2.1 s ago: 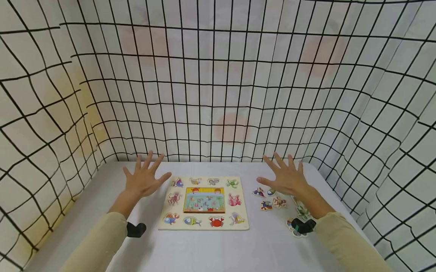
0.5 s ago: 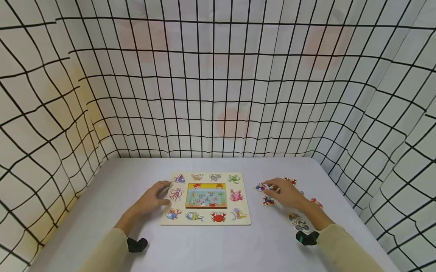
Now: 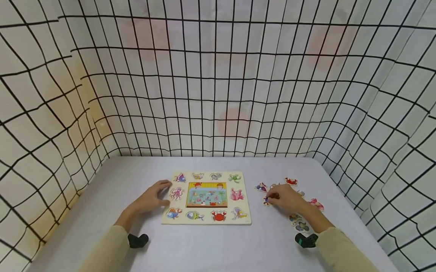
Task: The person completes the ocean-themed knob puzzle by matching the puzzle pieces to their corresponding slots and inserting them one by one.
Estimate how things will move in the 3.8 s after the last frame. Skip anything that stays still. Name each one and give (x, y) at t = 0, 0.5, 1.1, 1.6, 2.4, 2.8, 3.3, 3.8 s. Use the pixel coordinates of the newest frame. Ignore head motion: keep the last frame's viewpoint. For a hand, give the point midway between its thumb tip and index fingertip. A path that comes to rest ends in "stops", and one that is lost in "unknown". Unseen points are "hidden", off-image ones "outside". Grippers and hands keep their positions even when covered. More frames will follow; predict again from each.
blue and orange hermit crab puzzle piece: (268, 201) (268, 201) (264, 192) (257, 188) (230, 185) (218, 189) (197, 195) (181, 209)
right hand: (269, 199) (270, 198) (266, 189) (257, 186) (233, 186) (221, 188) (201, 195) (185, 207)

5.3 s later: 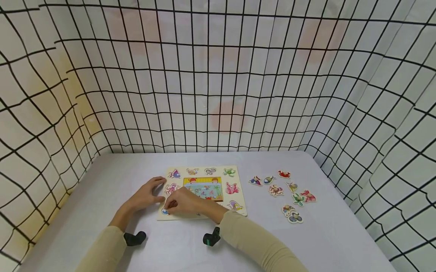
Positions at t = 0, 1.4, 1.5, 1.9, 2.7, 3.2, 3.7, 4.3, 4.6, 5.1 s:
right hand: (169, 210) (200, 188) (204, 187) (215, 183) (248, 176) (268, 184) (281, 199) (285, 207) (285, 207) (283, 198)

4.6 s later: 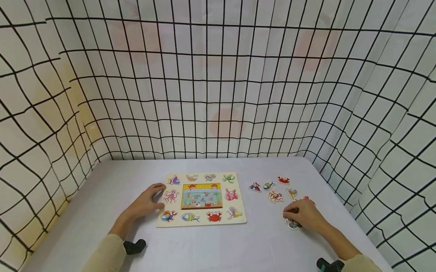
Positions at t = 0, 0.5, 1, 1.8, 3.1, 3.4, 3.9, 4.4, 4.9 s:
tan sea creature puzzle piece: (287, 216) (285, 210) (271, 196) (247, 178) (205, 174) (200, 175) (191, 177) stops
right hand: (285, 213) (283, 204) (270, 193) (251, 180) (209, 175) (205, 175) (197, 177) (194, 178) (193, 179)

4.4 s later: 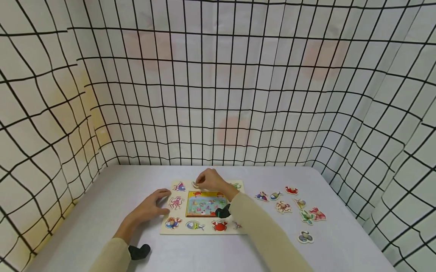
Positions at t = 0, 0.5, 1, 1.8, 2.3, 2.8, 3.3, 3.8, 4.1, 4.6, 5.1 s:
right hand: (200, 185) (199, 186) (199, 185) (211, 182) (219, 181) (225, 183) (233, 186) (243, 188) (251, 190) (265, 196) (282, 205)

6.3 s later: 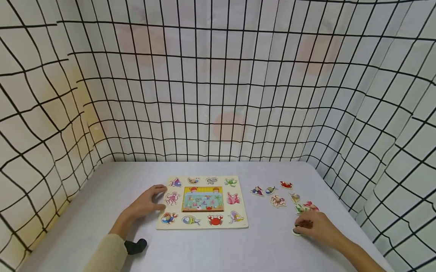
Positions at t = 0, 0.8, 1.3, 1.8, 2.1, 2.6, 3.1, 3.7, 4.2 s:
gray shell puzzle piece: (298, 230) (288, 218) (275, 195) (264, 185) (257, 181) (240, 177) (226, 174) (211, 179) (210, 181)
right hand: (296, 227) (288, 214) (277, 195) (267, 187) (261, 183) (243, 178) (229, 175) (216, 179) (213, 181)

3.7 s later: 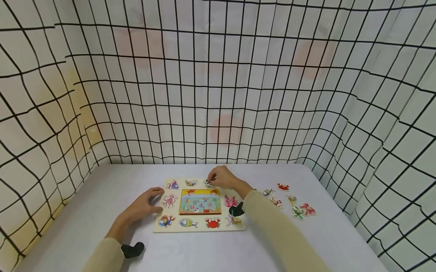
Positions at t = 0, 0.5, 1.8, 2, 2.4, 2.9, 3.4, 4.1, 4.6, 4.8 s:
right hand: (213, 182) (211, 184) (216, 178) (221, 177) (230, 179) (243, 181) (257, 187) (274, 194) (276, 203) (275, 202)

